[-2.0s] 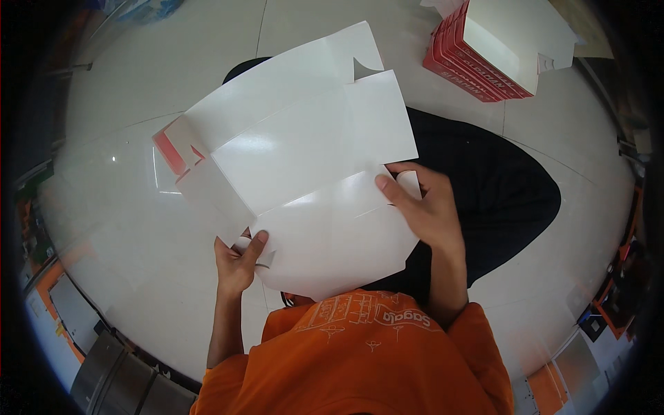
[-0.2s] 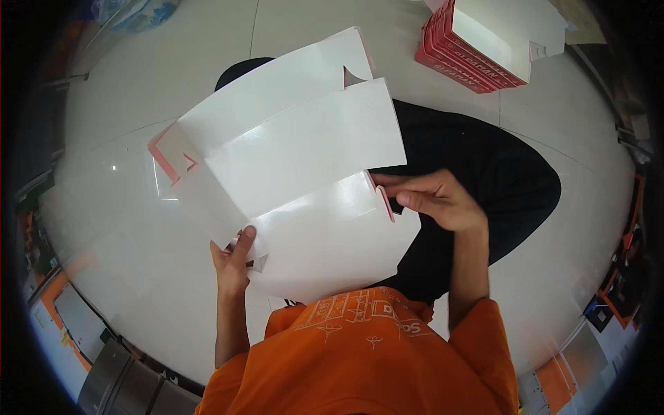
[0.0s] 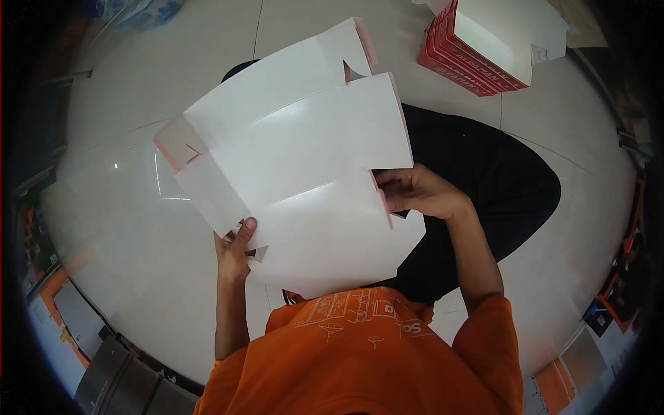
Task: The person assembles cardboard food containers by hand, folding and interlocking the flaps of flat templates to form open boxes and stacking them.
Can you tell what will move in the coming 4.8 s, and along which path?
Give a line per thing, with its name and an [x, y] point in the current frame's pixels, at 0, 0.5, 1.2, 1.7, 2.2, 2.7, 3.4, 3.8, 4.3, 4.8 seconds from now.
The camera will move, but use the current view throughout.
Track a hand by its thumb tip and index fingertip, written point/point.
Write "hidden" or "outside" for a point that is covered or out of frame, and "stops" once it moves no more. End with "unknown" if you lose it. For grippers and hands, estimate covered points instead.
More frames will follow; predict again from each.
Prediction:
stack of flat cardboard box templates: [301, 168] [304, 162] [292, 164] [295, 165] [295, 163] [301, 155] [305, 151] [304, 150] [310, 149] [309, 155]
left hand: [250, 216]/[239, 203] [244, 207]/[235, 187] [251, 214]/[250, 213] [264, 207]/[246, 189] [225, 236]/[241, 211] [247, 210]/[253, 208] [235, 211]/[253, 201] [273, 204]/[268, 193] [276, 188]/[268, 180] [256, 231]/[250, 189]
right hand: [383, 204]/[374, 194] [364, 186]/[360, 171] [379, 207]/[378, 204] [372, 217]/[369, 209] [382, 180]/[373, 161] [283, 239]/[262, 206] [280, 216]/[261, 195] [290, 214]/[267, 200] [448, 131]/[462, 100] [401, 169]/[399, 142]

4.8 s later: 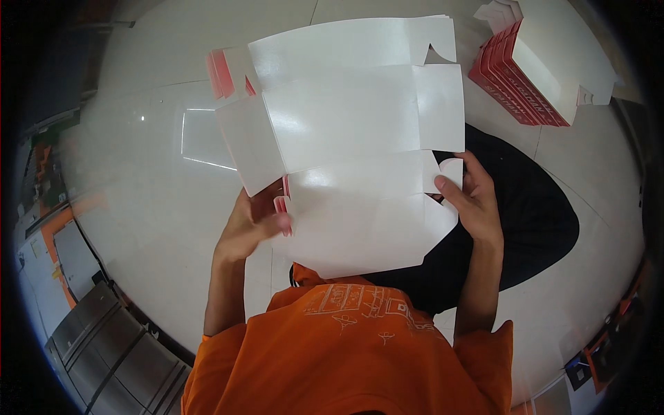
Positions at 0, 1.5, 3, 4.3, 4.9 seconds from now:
stack of flat cardboard box templates: [351, 145] [356, 155] [463, 180] hidden hidden
left hand: [281, 210]/[283, 165] [287, 192]/[284, 174] [304, 194]/[291, 146] [263, 179]/[287, 119] [264, 176]/[294, 124]
right hand: [437, 179]/[440, 152] [443, 163]/[437, 144] [511, 142]/[523, 122] [541, 144]/[540, 115] [498, 169]/[506, 136]

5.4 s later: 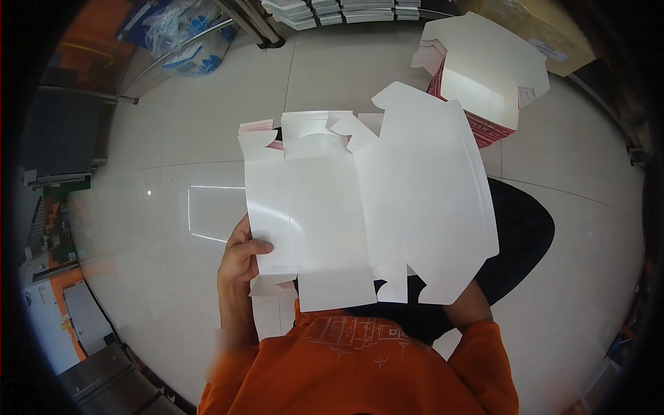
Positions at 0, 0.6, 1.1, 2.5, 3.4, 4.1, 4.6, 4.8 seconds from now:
red and white cardboard food box: [348, 210] [343, 142] [361, 104] [401, 166] [389, 169] [435, 150] [369, 96] [361, 93]
left hand: [263, 247]/[273, 206] [304, 222]/[291, 175] [366, 217]/[362, 194] [279, 133]/[304, 98] [330, 131]/[332, 117] [342, 186]/[360, 174] [334, 166]/[335, 155] [339, 187]/[329, 164]
right hand: [419, 190]/[420, 167] [417, 190]/[406, 159] [400, 153]/[426, 82] [503, 125]/[462, 110] [436, 146]/[424, 147] [505, 119]/[480, 109] [436, 140]/[418, 137] [437, 135]/[425, 125]

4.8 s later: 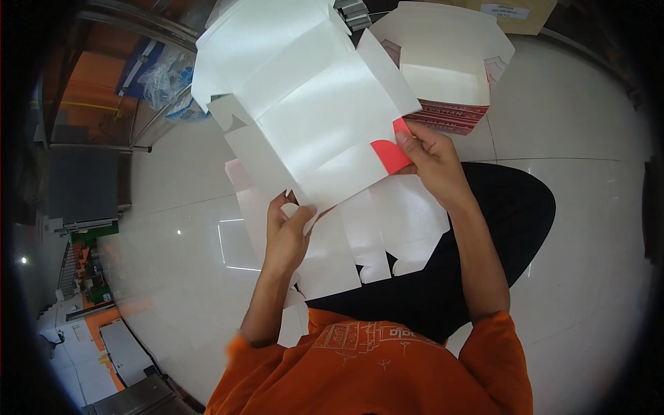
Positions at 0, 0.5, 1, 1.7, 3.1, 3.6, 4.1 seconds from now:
red and white cardboard food box: [316, 114] [350, 135] [324, 131] outside [373, 49] [366, 55] [404, 117]
left hand: [316, 201]/[307, 182] [394, 306]/[407, 280] [322, 94]/[337, 94] outside [313, 64]/[316, 44] [320, 72]/[340, 17] [361, 175]/[368, 160]
right hand: [394, 133]/[386, 126] [437, 102]/[419, 100] [402, 177]/[400, 147] [378, 85]/outside [428, 34]/[417, 28] [380, 91]/[367, 56] [471, 40]/[423, 29]

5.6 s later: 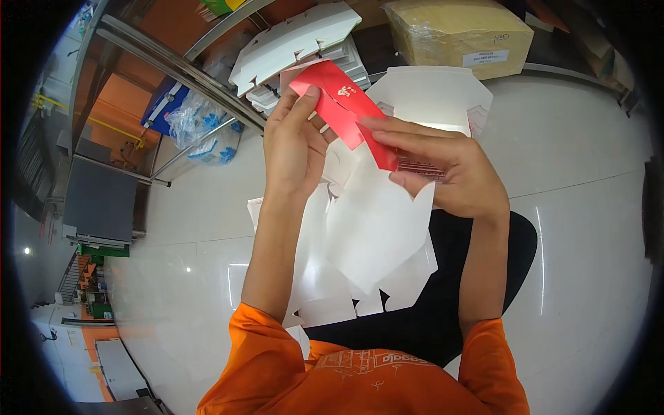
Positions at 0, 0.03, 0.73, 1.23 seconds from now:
red and white cardboard food box: [355, 145] [355, 145] [363, 140] [354, 111]
left hand: [310, 84]/[320, 73] [310, 82]/[320, 72] [332, 95]/[331, 74] [362, 114]/[359, 90]
right hand: [396, 184]/[373, 133] [398, 186]/[375, 134] [373, 153]/[373, 114] [370, 144]/[380, 123]

